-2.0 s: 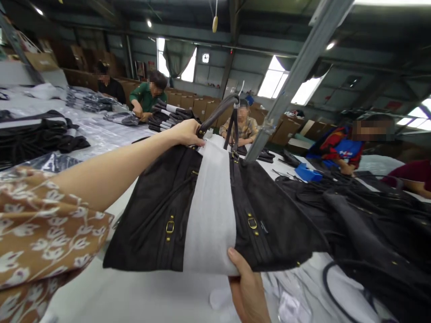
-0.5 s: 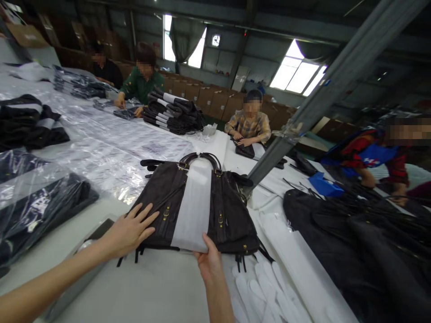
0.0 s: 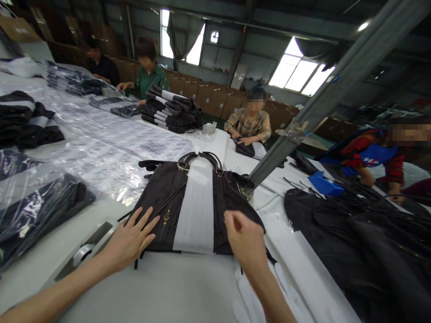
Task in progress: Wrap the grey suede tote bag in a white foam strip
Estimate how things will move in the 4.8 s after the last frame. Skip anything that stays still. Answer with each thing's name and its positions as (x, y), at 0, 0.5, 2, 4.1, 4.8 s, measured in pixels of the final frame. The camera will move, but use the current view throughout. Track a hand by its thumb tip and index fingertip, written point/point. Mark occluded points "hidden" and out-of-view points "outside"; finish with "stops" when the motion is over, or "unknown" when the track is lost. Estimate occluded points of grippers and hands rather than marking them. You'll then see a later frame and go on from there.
grey suede tote bag with white foam band: (195, 208) (197, 208) (196, 212) (178, 243) (178, 243)
right hand: (226, 216)/(227, 221) (239, 184)/(240, 189) (221, 232)/(227, 217) unknown

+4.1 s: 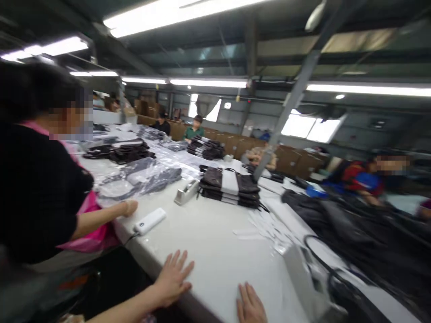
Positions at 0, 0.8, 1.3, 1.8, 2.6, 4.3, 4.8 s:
pile of small white foam pieces: (264, 229) (264, 229) (264, 229) (264, 229) (264, 229) (286, 235) (285, 236)
left hand: (191, 287)/(195, 265) (208, 287)/(212, 271) outside outside outside unknown

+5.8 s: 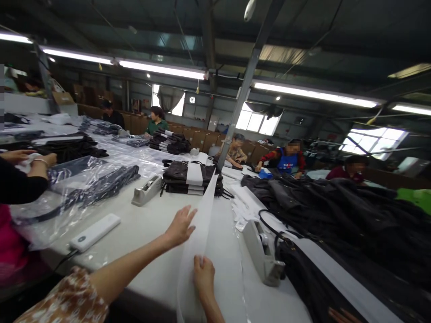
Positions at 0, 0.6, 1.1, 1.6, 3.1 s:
long white foam strip: (197, 247) (191, 257) (192, 255) (197, 239) (197, 220)
left hand: (194, 227)/(197, 212) outside/(186, 300) outside/(187, 307) (197, 268)/(196, 249) (196, 261)/(202, 252)
right hand: (199, 252)/(195, 262) (197, 265)/(196, 271) (198, 267)/(199, 274) (207, 252)/(209, 252) (200, 202)/(203, 198)

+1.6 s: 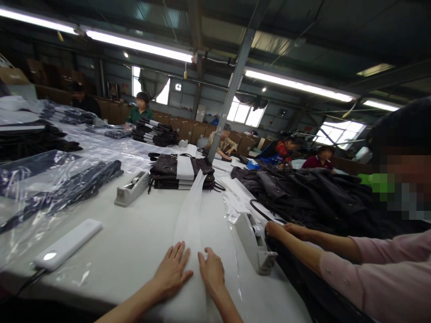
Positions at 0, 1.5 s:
long white foam strip: (192, 238) (190, 217)
right hand: (202, 251)/(205, 249) (192, 197)/(195, 193)

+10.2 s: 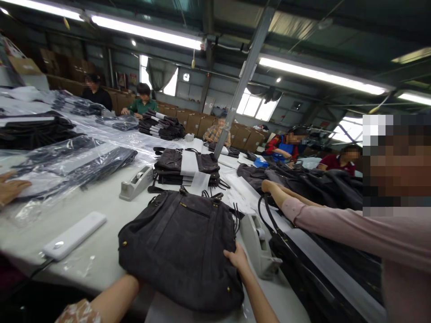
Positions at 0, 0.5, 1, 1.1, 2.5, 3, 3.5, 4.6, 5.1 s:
grey suede tote bag: (182, 249) (183, 249) (188, 247) (186, 247) (188, 232) (182, 237) (187, 244) (189, 227) (193, 229)
right hand: (226, 252)/(228, 239) (226, 249)/(229, 239) (229, 244)/(229, 233) (229, 244)/(230, 233) (239, 208)/(238, 203) (197, 198)/(196, 200) (188, 212)/(187, 218) (208, 176)/(208, 173) (208, 177)/(212, 181)

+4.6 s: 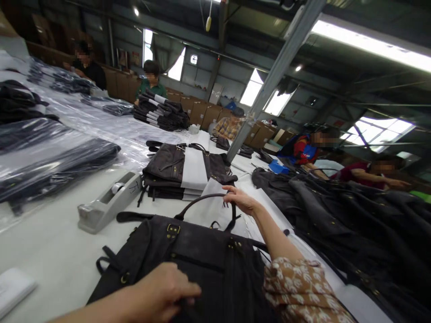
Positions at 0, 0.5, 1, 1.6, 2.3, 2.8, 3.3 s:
long white foam strip: (209, 205) (210, 208) (209, 200) (208, 191) (203, 196) (203, 196) hidden
grey suede tote bag: (185, 278) (192, 273) (192, 269) (190, 267) (193, 295) outside outside
left hand: (184, 297)/(197, 291) (194, 211)/(188, 208) (190, 216)/(186, 214) (192, 216)/(189, 211) (187, 214)/(185, 210) outside unknown
right hand: (222, 198)/(219, 191) (220, 195)/(225, 201) unknown

